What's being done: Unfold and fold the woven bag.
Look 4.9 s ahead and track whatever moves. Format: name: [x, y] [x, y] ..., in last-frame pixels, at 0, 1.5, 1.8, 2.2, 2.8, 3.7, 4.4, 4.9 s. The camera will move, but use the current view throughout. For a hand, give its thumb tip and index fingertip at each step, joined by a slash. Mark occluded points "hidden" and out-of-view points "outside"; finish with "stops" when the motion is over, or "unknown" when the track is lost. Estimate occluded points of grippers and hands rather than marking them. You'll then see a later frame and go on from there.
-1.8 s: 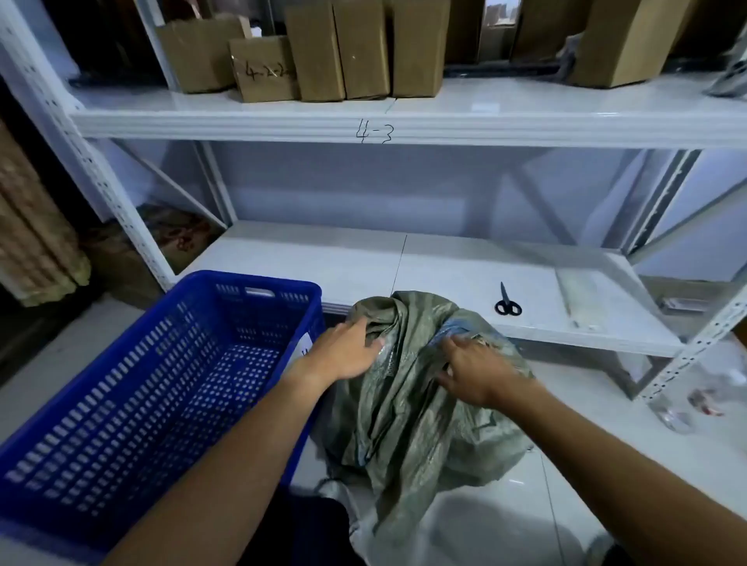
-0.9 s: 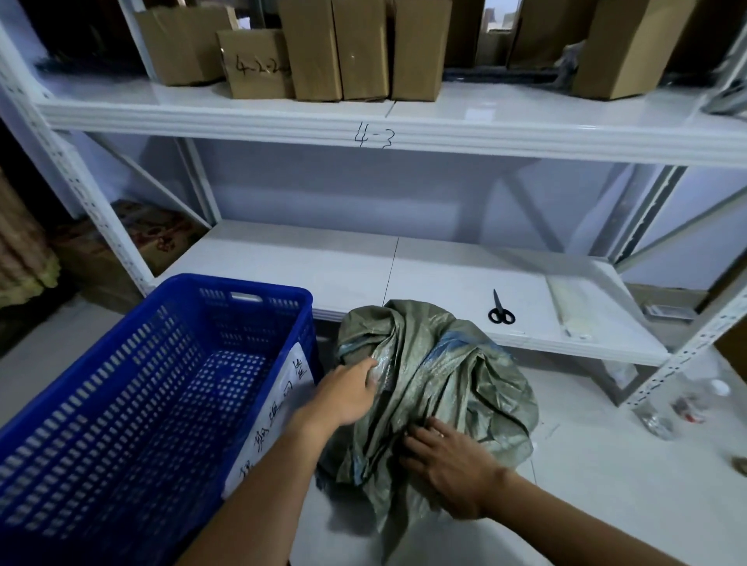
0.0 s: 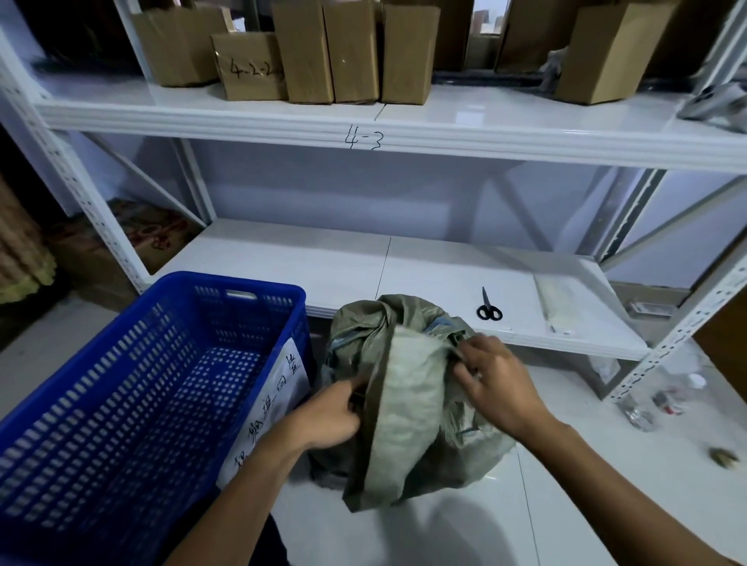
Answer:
green woven bag: [409, 403] [448, 364] [433, 383] [428, 411] [442, 390] [447, 342] [490, 274] [460, 288]
left hand: [371, 422]/[391, 398] [313, 127]/[308, 139] [326, 146]/[319, 157] [321, 155]/[314, 157] [232, 195]/[253, 190] [222, 192]/[204, 227] [167, 54]/[168, 78] unknown
right hand: [456, 362]/[452, 362] [706, 278]/[652, 312] [604, 250]/[563, 245] [497, 403]/[513, 408] [718, 234]/[691, 294] outside/[741, 260] outside outside

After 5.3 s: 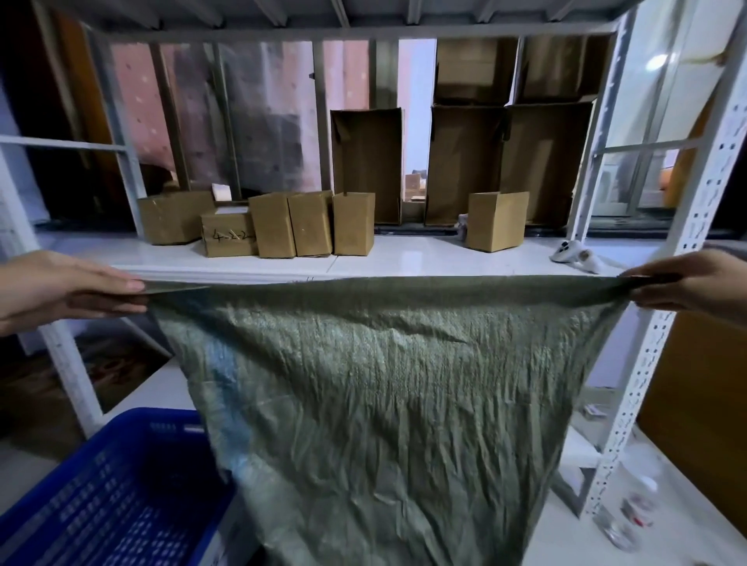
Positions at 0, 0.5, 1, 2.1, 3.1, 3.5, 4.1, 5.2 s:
green woven bag: [388, 414] [391, 417] [391, 433] [386, 435] [381, 439] [376, 445] [374, 451] [367, 454]
right hand: [641, 306]/[622, 286] [615, 273]/[600, 274] [598, 297]/[590, 291] [574, 286]/[568, 287] [552, 290]/[545, 280] [550, 291]/[547, 288] [538, 317]/[523, 306] [514, 314]/[510, 322]

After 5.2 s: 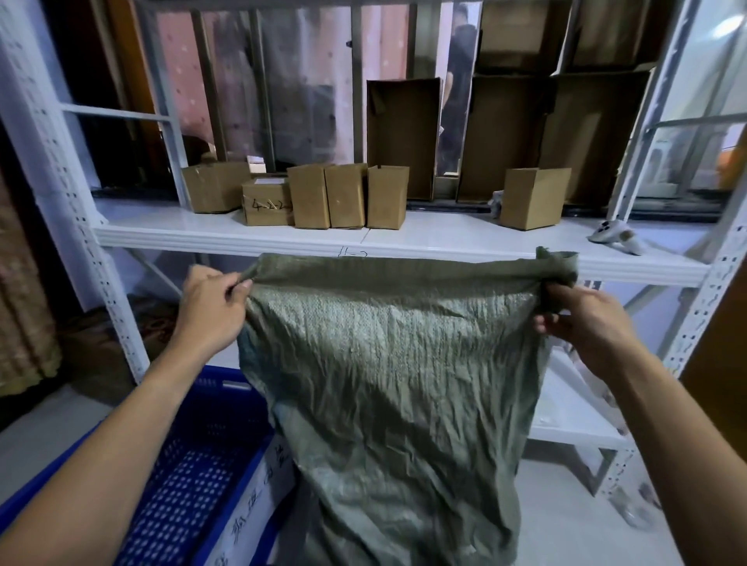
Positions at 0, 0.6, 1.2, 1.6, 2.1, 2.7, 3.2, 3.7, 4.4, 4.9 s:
green woven bag: [399, 408] [404, 426] [399, 420] [399, 417] [396, 415] [400, 425] [401, 431] [401, 427] [404, 423] [403, 418]
left hand: [245, 281]/[244, 280] [251, 291]/[265, 285] [292, 316]/[287, 313] [286, 312]/[291, 308] [263, 295]/[264, 304] [269, 306]/[288, 300] [291, 342]/[295, 323] [308, 302]/[305, 316] [288, 289]/[305, 285] [284, 310]/[299, 294]
right hand: [549, 287]/[545, 295] [545, 296]/[541, 286] [525, 315]/[507, 295] [523, 300]/[514, 303] [525, 297]/[514, 297] [512, 320]/[501, 312] [504, 340]/[489, 337] [499, 312]/[483, 326] [507, 312]/[485, 311] [504, 320]/[491, 303]

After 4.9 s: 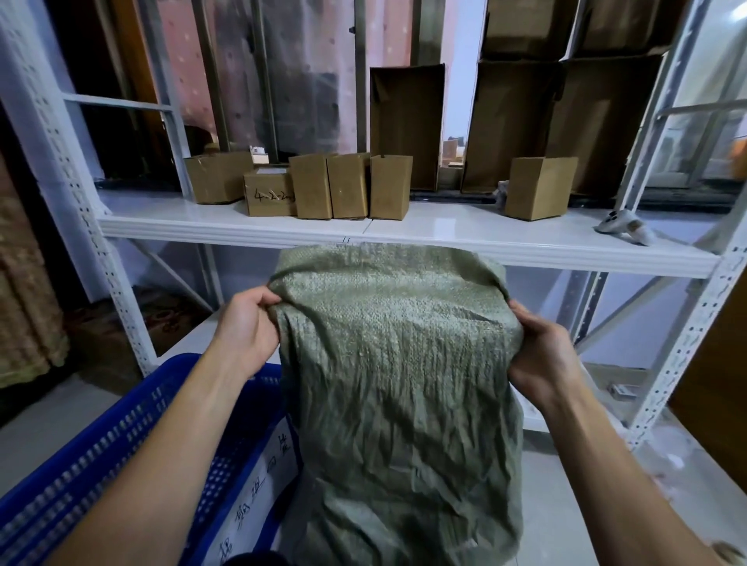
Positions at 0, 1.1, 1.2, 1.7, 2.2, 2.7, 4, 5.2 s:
green woven bag: [403, 408] [402, 409] [402, 409] [396, 400] [408, 384] [409, 418] [404, 441] [405, 443]
left hand: [284, 300]/[299, 284] [331, 295]/[317, 279] [318, 293]/[301, 273] [292, 282]/[296, 278] [315, 294]/[329, 289] [323, 298]/[318, 288] [308, 287]/[310, 281] [329, 297]/[319, 287]
right hand: [506, 310]/[493, 293] [511, 302]/[488, 306] [511, 306]/[490, 305] [495, 289]/[491, 295] [488, 301]/[493, 289] [489, 314]/[483, 308] [485, 302]/[484, 302] [462, 325]/[467, 306]

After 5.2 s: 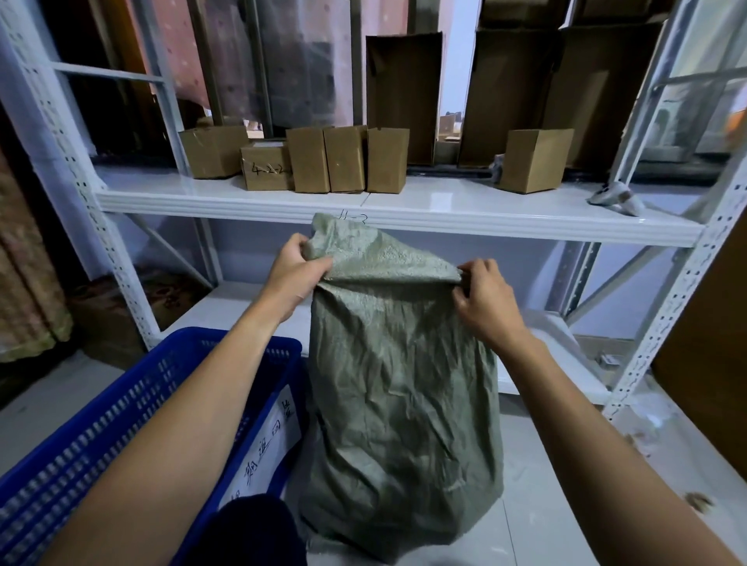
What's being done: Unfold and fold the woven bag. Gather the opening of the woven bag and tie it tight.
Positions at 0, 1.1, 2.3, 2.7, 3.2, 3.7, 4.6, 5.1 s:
green woven bag: [403, 397] [402, 413] [403, 405] [407, 423] [404, 428] [397, 437] [411, 429] [421, 451]
left hand: [330, 263]/[320, 253] [370, 273]/[381, 270] [374, 268]/[371, 272] [397, 293]/[403, 282] [407, 276]/[425, 285] [416, 281]/[424, 284] [417, 335]/[409, 304] unknown
right hand: [457, 289]/[462, 272] [433, 297]/[412, 296] [440, 280]/[434, 287] [415, 300]/[400, 297] [419, 289]/[418, 299] [384, 348]/[385, 331] [414, 323]/[421, 342] [403, 306]/[411, 328]

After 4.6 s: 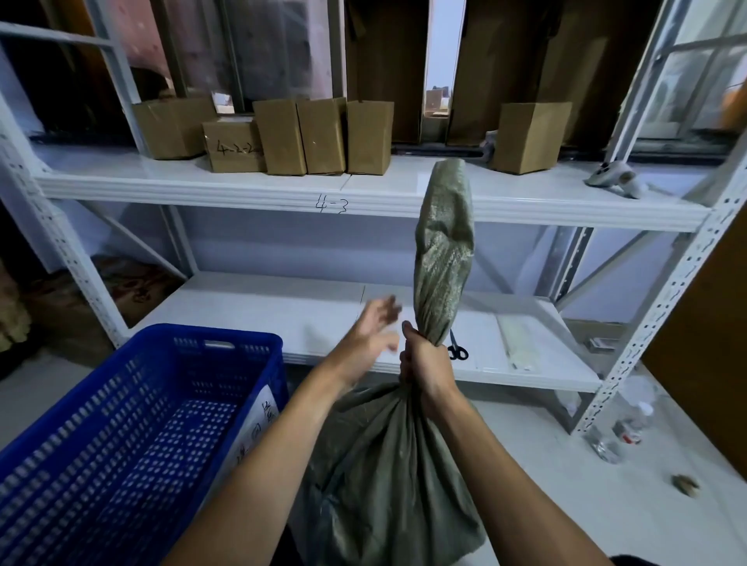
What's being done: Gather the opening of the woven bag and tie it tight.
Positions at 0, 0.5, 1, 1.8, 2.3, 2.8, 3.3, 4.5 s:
green woven bag: [399, 443] [410, 472] [412, 456] [394, 451] [396, 448] [395, 437] [392, 443] [417, 480]
right hand: [400, 324]/[409, 345] [388, 306]/[397, 331] [388, 318]/[394, 324] [363, 411]/[392, 366] [383, 378]/[383, 372] [380, 378]/[373, 370] [383, 373]/[383, 381] [407, 432]/[406, 438]

